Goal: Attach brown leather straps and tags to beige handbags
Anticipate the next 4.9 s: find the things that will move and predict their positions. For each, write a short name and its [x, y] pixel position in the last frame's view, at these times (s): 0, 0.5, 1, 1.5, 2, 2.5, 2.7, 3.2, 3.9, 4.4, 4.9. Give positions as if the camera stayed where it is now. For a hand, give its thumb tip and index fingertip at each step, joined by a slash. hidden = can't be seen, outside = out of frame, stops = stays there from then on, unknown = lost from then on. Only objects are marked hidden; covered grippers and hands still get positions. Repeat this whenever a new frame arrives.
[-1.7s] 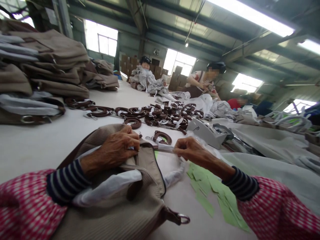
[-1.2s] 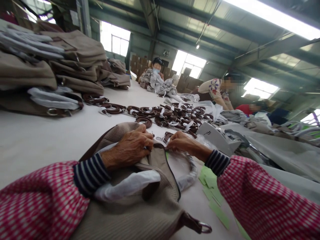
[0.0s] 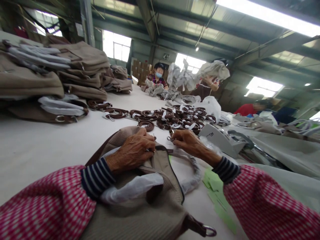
beige handbag with wrapped handles: [140, 192] [139, 194] [137, 193] [137, 191] [137, 191] [137, 191] [137, 191] [136, 191] [136, 191] [135, 189] [132, 189]
coiled brown leather strap: [171, 136] [165, 144] [165, 146] [164, 146] [165, 145] stops
right hand: [175, 143]/[173, 143] [168, 159]/[164, 158] [164, 161]/[161, 163] [165, 160]/[162, 166] [163, 161]/[161, 165] [158, 161]/[159, 166] [160, 160]/[160, 165] [160, 160]/[160, 165] [159, 159]/[158, 164] [154, 158]/[156, 161] [152, 155]/[152, 156]

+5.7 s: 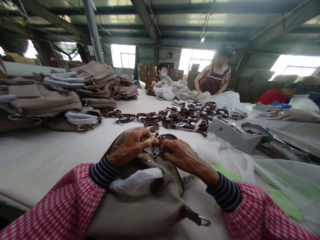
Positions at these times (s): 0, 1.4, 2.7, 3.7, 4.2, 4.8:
coiled brown leather strap: [166, 141] [156, 142] [160, 146] [159, 144] [162, 141] [163, 140]
left hand: [155, 140]/[155, 143] [149, 135]/[147, 139] [154, 146]/[154, 147] [156, 145]/[153, 148] stops
right hand: [168, 154]/[163, 153] [154, 149]/[151, 150] [156, 144]/[154, 142] [154, 144]/[157, 147] stops

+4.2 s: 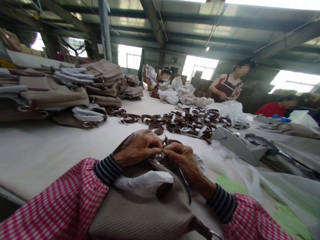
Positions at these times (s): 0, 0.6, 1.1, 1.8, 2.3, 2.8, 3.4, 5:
beige handbag with wrapped handles: [142, 189] [143, 189] [142, 188] [139, 187] [140, 180] [124, 185] [128, 187] [170, 84]
coiled brown leather strap: [171, 145] [171, 145] [172, 145] [169, 145] [173, 149] [170, 172] hidden hidden
left hand: [162, 150]/[160, 153] [163, 150]/[160, 153] [163, 150]/[160, 153] [165, 149]/[162, 152] [154, 156]/[159, 163] [150, 148]/[153, 151] [163, 150]/[159, 153] [97, 127]/[104, 121]
right hand: [163, 151]/[163, 153] [162, 149]/[162, 151] [164, 150]/[164, 153] [164, 149]/[165, 152] [182, 165]/[177, 159] [170, 185]/[173, 182] [156, 199]/[162, 190] [155, 105]/[153, 105]

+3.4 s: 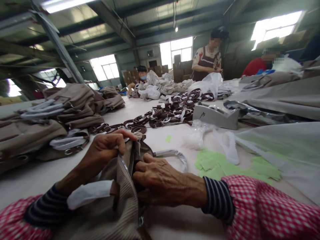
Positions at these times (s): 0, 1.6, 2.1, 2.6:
beige handbag with wrapped handles: [107, 197] [150, 84] [148, 95] [148, 95]
beige handbag with wrapped handles: [62, 145] [62, 145] [56, 152] [71, 184]
left hand: [125, 153]/[120, 157] [77, 152]/[83, 144] [71, 143]/[75, 141] [115, 223]/[126, 207]
right hand: [135, 197]/[141, 187] [125, 110]/[125, 111] [127, 145]/[127, 147] [128, 147]/[138, 144]

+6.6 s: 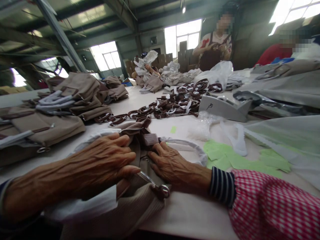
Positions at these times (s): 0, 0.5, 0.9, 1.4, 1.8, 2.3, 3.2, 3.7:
beige handbag with wrapped handles: [120, 187] [126, 184] [125, 186] [128, 179] [128, 178] [123, 184] [122, 183] [121, 178]
small green paper tag: [173, 129] [173, 129] [173, 129] [173, 129] [172, 131] [173, 130] [152, 147] [150, 147]
left hand: [138, 169]/[123, 172] [144, 167]/[138, 168] [144, 162]/[141, 168] [144, 158]/[142, 163] [143, 157]/[142, 162] [129, 164]/[142, 163] [125, 155]/[143, 158] [138, 154]/[140, 157]
right hand: [151, 166]/[153, 166] [153, 161]/[152, 163] [147, 159]/[150, 159] [153, 158]/[151, 157] [176, 129]/[174, 132] [174, 128]/[175, 130] [154, 149]/[158, 152] [153, 148]/[157, 152]

